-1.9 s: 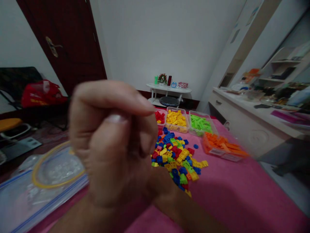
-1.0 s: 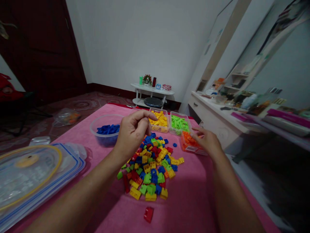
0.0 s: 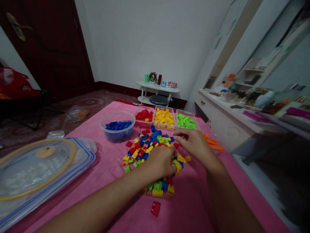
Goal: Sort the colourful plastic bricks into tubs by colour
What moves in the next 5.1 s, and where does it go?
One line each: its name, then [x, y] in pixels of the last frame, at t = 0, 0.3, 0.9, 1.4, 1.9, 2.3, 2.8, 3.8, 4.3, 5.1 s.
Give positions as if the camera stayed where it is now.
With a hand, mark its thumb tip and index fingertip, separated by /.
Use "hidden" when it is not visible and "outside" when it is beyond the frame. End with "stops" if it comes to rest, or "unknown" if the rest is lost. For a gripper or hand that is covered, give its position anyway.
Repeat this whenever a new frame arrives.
handful of orange bricks: hidden [155, 137] [145, 130] [145, 130] [145, 131] [146, 132] [147, 131] [148, 130] [170, 135] hidden
small orange brick: hidden [146, 177] [146, 177] hidden hidden hidden hidden [151, 139] hidden hidden
left hand: [173, 163]/[174, 156] [159, 132]/[161, 135] [153, 120]/[154, 124] [152, 121]/[154, 124] [153, 121]/[154, 124] [154, 123]/[156, 126] [154, 123]/[156, 127] [151, 116]/[156, 124] [170, 127]/[170, 126] [174, 190]/[185, 177]
right hand: [176, 137]/[172, 136] [172, 142]/[168, 143] [154, 170]/[152, 172] [146, 173]/[145, 176] [135, 169]/[132, 171] [138, 166]/[136, 164] [140, 168]/[138, 171] [151, 143]/[150, 141] [161, 134]/[163, 128] [197, 132]/[198, 130]

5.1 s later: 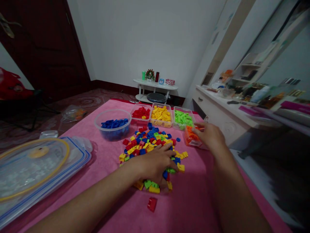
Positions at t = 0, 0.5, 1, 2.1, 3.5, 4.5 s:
red notched brick: [152, 204] [152, 204] hidden [173, 138] hidden hidden
left hand: [170, 186]/[181, 173] [152, 154]/[153, 154] [151, 146]/[153, 147] [151, 136]/[152, 134] [150, 102]/[151, 104] [154, 109]/[155, 104]
right hand: [193, 128]/[194, 126] [167, 164]/[163, 161] [155, 178]/[150, 180] [171, 140]/[168, 140] [172, 124]/[172, 121] [178, 122]/[175, 122]

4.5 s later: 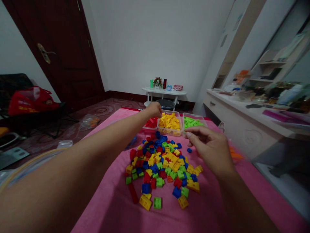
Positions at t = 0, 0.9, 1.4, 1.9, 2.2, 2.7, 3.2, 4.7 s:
bunch of yellow bricks: hidden [180, 163] [180, 151] [172, 150] [175, 140] hidden hidden hidden
left hand: [161, 118]/[162, 112] [165, 154]/[170, 149] [165, 155]/[170, 150] [165, 151]/[170, 146] [161, 144]/[165, 139] [161, 145]/[165, 140] [161, 145]/[166, 144] [159, 144]/[163, 142]
right hand: [187, 133]/[184, 132] [184, 165]/[176, 160] [178, 159]/[176, 154] [166, 156]/[166, 146] [168, 143]/[170, 136] [175, 124]/[177, 120] [177, 151]/[177, 149] [166, 145]/[167, 143]

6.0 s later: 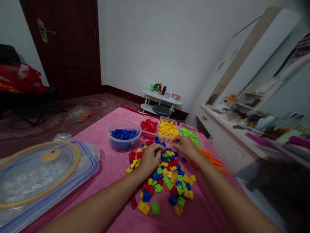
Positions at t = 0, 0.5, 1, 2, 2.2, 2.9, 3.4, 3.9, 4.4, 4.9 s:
left hand: [160, 152]/[166, 151] [160, 152]/[166, 151] [160, 151]/[166, 151] [161, 146]/[165, 147] [160, 141]/[165, 146] [147, 136]/[150, 135] [142, 133]/[146, 134] [150, 130]/[152, 130] [155, 151]/[157, 151] [155, 157]/[155, 158]
right hand: [174, 145]/[173, 142] [169, 154]/[164, 151] [172, 151]/[170, 148] [165, 148]/[167, 147] [169, 151]/[170, 152] [170, 163]/[168, 159] [156, 180]/[151, 175] [165, 174]/[157, 169] [163, 173]/[160, 170] [166, 175]/[159, 170]

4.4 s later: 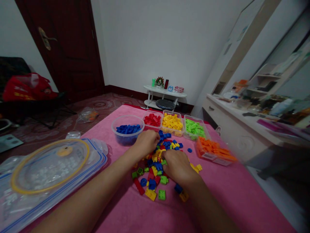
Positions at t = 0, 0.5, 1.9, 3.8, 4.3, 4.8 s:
handful of green bricks: hidden hidden [152, 131] [194, 128] [192, 128] hidden
left hand: [159, 143]/[160, 143] [159, 149]/[159, 149] [157, 126]/[158, 127] [173, 135]/[176, 135] [165, 126]/[169, 129] [163, 128]/[170, 133]
right hand: [168, 163]/[165, 161] [171, 165]/[164, 161] [145, 169]/[138, 169] [198, 124]/[195, 125] [199, 109]/[191, 119] [166, 145]/[162, 142]

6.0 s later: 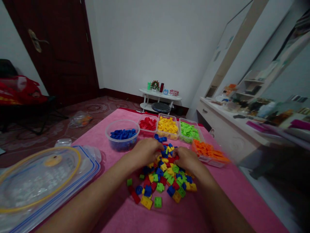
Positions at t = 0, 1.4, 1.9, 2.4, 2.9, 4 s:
handful of red bricks: hidden hidden hidden hidden [159, 148] [151, 123]
left hand: [159, 153]/[164, 153] [158, 159]/[159, 155] [145, 162]/[151, 158] [152, 157]/[152, 157] [164, 146]/[164, 144] [156, 114]/[154, 120]
right hand: [177, 160]/[174, 158] [168, 149]/[169, 149] [173, 162]/[166, 159] [172, 165]/[168, 164] [174, 163]/[171, 161] [179, 140]/[177, 137]

